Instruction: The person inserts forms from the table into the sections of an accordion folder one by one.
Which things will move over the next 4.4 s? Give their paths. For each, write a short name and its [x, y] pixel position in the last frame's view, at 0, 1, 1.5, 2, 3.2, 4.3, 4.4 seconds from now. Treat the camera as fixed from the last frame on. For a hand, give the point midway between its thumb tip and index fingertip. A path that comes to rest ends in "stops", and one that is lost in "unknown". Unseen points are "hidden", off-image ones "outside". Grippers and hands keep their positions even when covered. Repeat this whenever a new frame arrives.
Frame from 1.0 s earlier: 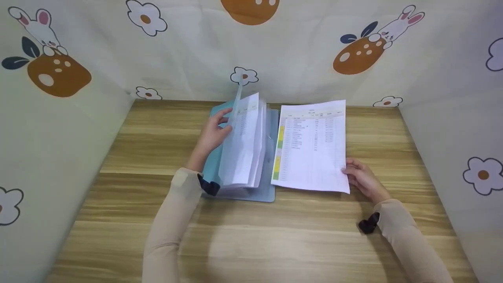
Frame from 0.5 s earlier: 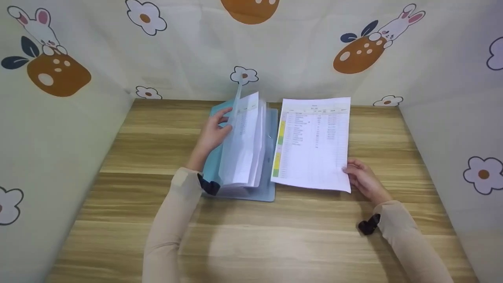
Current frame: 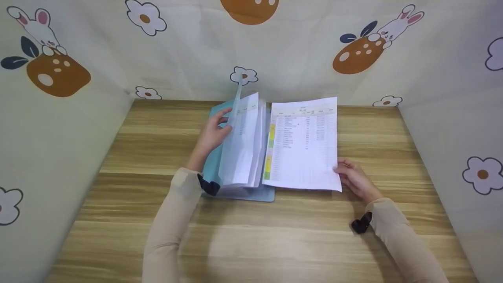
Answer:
white printed form with colored margin: [303, 144] [294, 148] [286, 145] [277, 146] [274, 146] stops
right hand: [330, 168] [322, 172] [313, 167] [303, 165] [288, 167] [275, 167] [273, 166]

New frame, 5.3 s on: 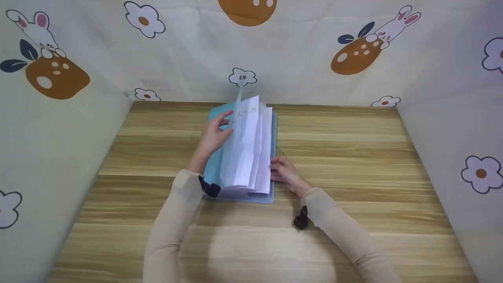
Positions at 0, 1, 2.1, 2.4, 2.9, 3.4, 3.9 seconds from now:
left hand: [229, 121] [230, 121] [231, 122] [236, 125] [248, 132] [260, 143] [265, 159]
right hand: [265, 167] [261, 168] [263, 167] [272, 164] [293, 158] [311, 156] [330, 153]

